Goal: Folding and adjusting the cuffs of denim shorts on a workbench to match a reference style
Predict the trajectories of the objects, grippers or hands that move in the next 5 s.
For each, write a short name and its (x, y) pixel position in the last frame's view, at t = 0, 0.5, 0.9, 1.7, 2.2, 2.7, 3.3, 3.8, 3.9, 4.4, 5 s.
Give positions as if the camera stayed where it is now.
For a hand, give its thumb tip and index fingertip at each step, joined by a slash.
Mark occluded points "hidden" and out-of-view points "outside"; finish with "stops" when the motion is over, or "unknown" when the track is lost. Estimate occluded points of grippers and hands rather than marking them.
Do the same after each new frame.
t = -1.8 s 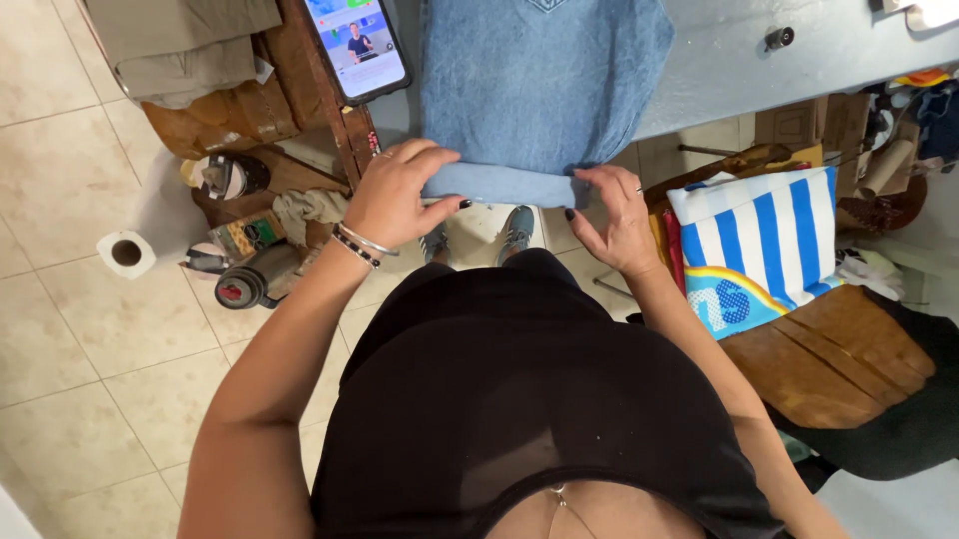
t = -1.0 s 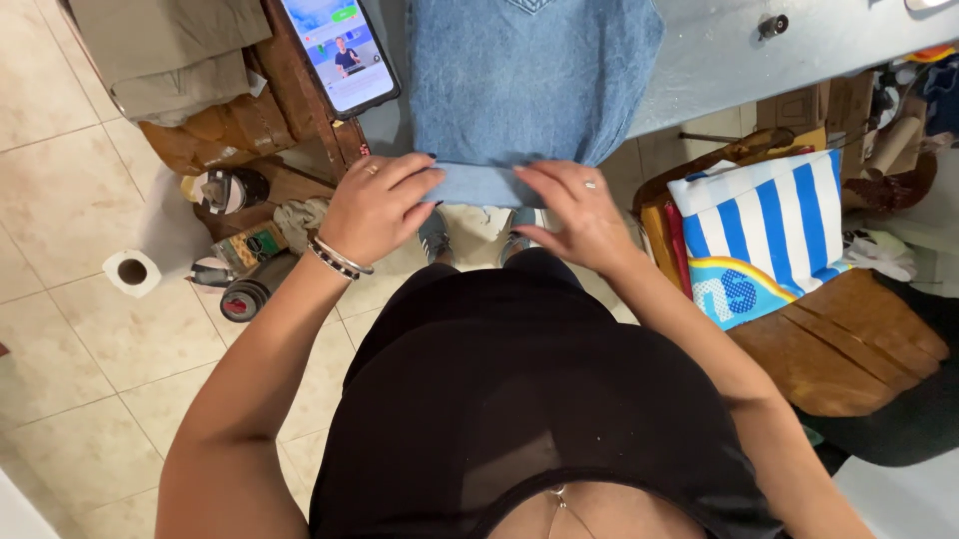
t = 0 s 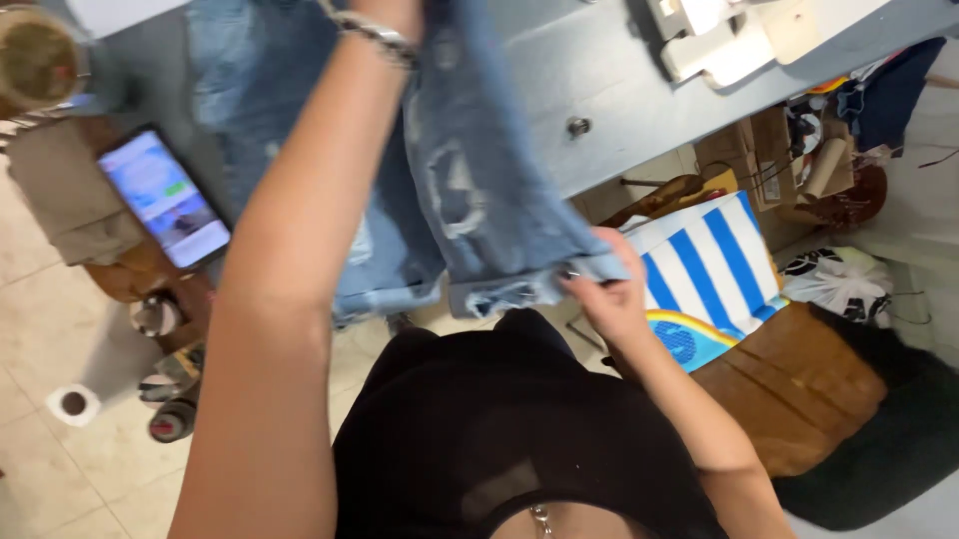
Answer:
ripped light blue denim shorts: (435, 127) (461, 137) (460, 167) (474, 188) (472, 186) (477, 197) (469, 177) (472, 181) (472, 183) (472, 191) (476, 200)
right hand: (567, 279)/(589, 238) (652, 222)/(677, 179) (648, 216)/(645, 197) (661, 180)/(659, 179) (637, 215)/(644, 201) (592, 262)/(591, 260) (650, 238)/(641, 228) (688, 224)/(697, 212) (680, 248)/(680, 229) (664, 282)/(668, 265) (666, 267)/(679, 257)

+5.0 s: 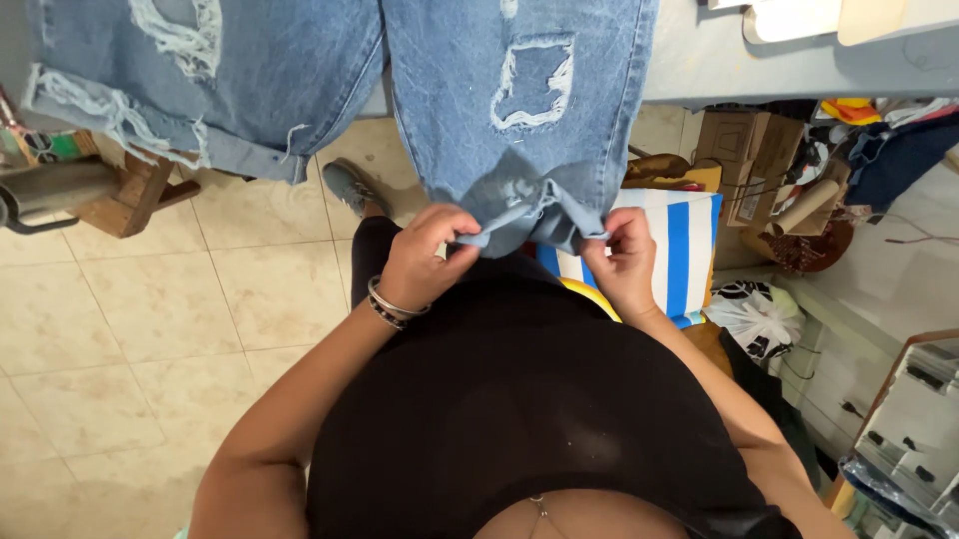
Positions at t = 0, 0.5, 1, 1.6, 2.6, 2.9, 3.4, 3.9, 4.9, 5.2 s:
ripped light blue denim shorts: (399, 60) (400, 76) (409, 108) (403, 95) (409, 83) (405, 84) (409, 88) (407, 88) (402, 101) (402, 102)
left hand: (478, 241)/(478, 230) (452, 270)/(457, 262) (433, 255)/(434, 260) (443, 262)/(438, 276) (433, 240)/(444, 233) (432, 202)/(442, 211) (457, 246)/(456, 229) (435, 182)/(443, 194) (448, 224)/(438, 207) (429, 239)/(428, 246)
right hand: (595, 235)/(612, 230) (592, 262)/(596, 259) (607, 264)/(612, 259) (611, 256)/(627, 260) (623, 243)/(620, 241) (636, 213)/(623, 213) (644, 204)/(623, 211) (636, 188)/(617, 205) (597, 213)/(616, 192) (606, 230)/(609, 219)

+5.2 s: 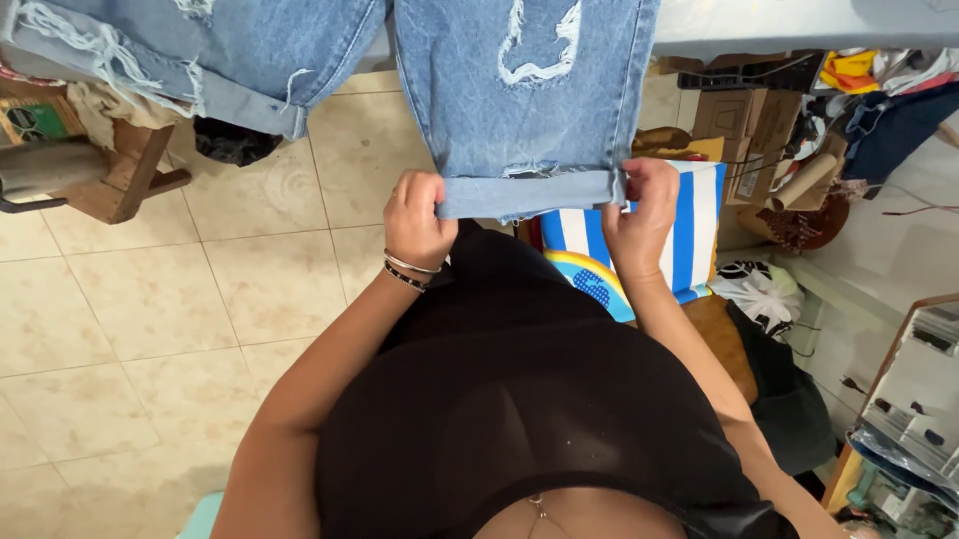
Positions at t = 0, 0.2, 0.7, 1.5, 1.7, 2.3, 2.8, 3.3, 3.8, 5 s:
ripped light blue denim shorts: (412, 45) (412, 44) (404, 44) (406, 42) (409, 44) (412, 46) (412, 30) outside outside outside
left hand: (440, 194)/(439, 200) (443, 192)/(445, 208) (426, 177)/(431, 190) (435, 182)/(445, 187) (444, 179)/(456, 187) (430, 168)/(433, 174) (451, 181)/(451, 166) (445, 129)/(453, 129) (455, 143)/(440, 166) (427, 135)/(428, 163)
right hand: (621, 183)/(625, 169) (607, 178)/(615, 182) (630, 175)/(643, 152) (608, 177)/(602, 181) (596, 186)/(601, 183) (624, 174)/(632, 169) (612, 187)/(627, 171) (668, 113)/(648, 120) (628, 121)/(616, 148) (606, 135)/(616, 133)

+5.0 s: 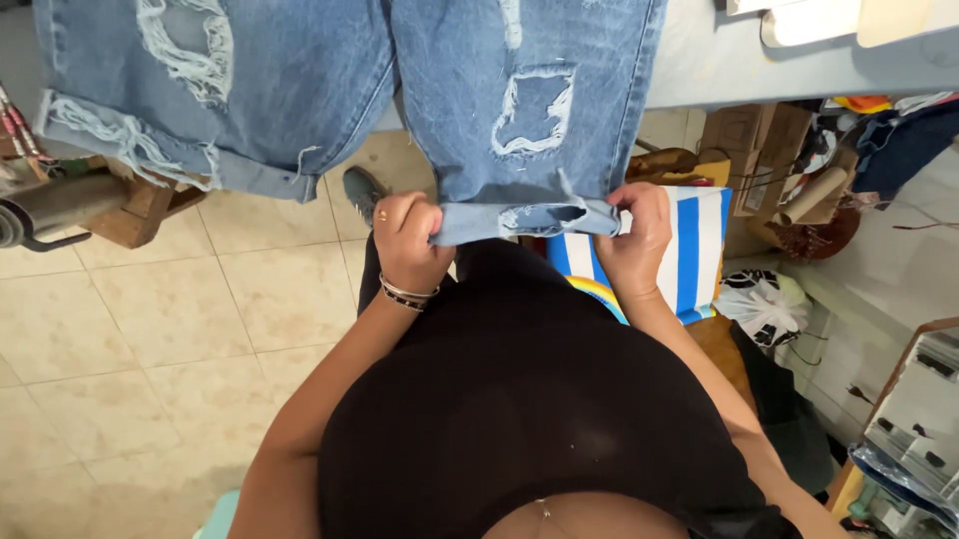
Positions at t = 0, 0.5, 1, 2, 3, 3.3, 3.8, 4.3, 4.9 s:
ripped light blue denim shorts: (408, 60) (404, 56) (409, 49) (408, 56) (407, 50) (411, 22) (408, 20) (386, 15) outside
left hand: (430, 204)/(432, 228) (424, 196)/(429, 207) (429, 193)/(421, 166) (466, 196)/(448, 179) (439, 180)/(440, 182) (440, 187)/(428, 175) (460, 224)/(429, 198) (554, 204)/(563, 195) (421, 240)/(424, 216)
right hand: (605, 195)/(613, 197) (623, 201)/(644, 164) (618, 202)/(619, 174) (589, 187)/(592, 183) (612, 176)/(612, 184) (616, 176)/(615, 187) (597, 206)/(601, 193) (639, 128)/(627, 128) outside

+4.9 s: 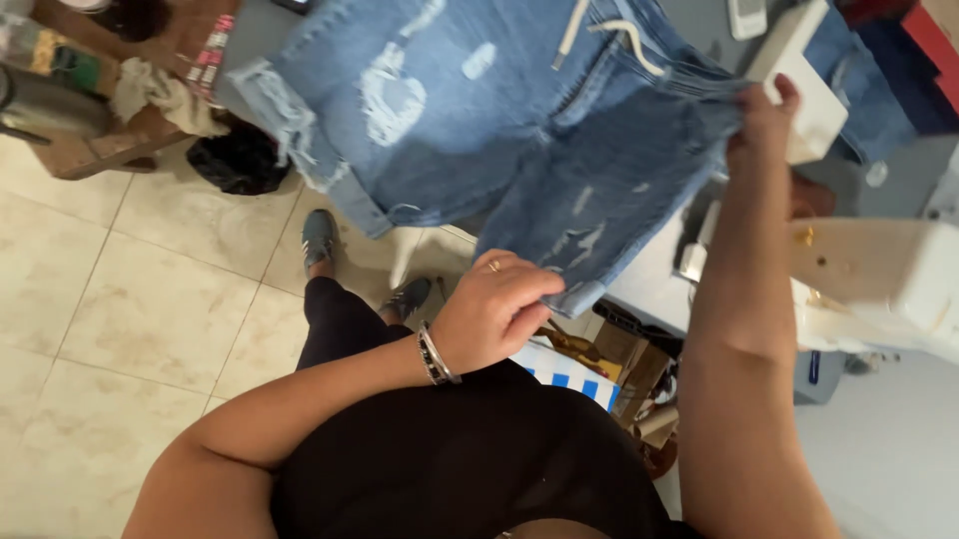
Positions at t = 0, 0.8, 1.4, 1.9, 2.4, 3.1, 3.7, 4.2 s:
ripped light blue denim shorts: (542, 132) (427, 52) (425, 26) (437, 28) (384, 30) (413, 101) (432, 111) (422, 116)
left hand: (544, 302)/(556, 288) (255, 79)/(255, 73) (255, 107)/(264, 92) (232, 65)/(237, 56) (222, 69)/(208, 40) (352, 203)/(347, 206) (385, 222)/(368, 209) (301, 149)/(296, 158)
right hand: (740, 94)/(776, 76) outside outside outside unknown

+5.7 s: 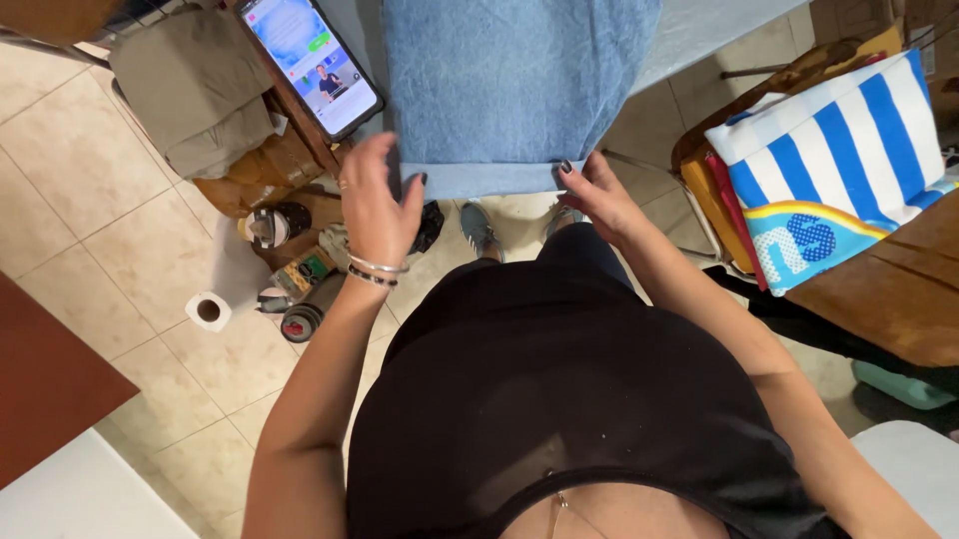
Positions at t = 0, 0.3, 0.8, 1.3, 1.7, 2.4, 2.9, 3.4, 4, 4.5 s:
ripped light blue denim shorts: (509, 78) (514, 80) (516, 78) (514, 83) (511, 75) (510, 70) (514, 56) outside outside outside
left hand: (417, 175)/(396, 140) (466, 204)/(467, 161) (443, 182)/(460, 157) (475, 191)/(498, 162) (441, 198)/(457, 163) (438, 201)/(442, 169) (440, 181)/(444, 163) outside outside outside
right hand: (561, 163)/(569, 154) (579, 171)/(580, 167) (577, 180)/(582, 182) (569, 173)/(576, 176) (571, 171)/(577, 178) (557, 210)/(609, 128) (467, 212)/(464, 137) (523, 143)/(510, 110) (916, 79)/(933, 55) (912, 28)/(909, 15)

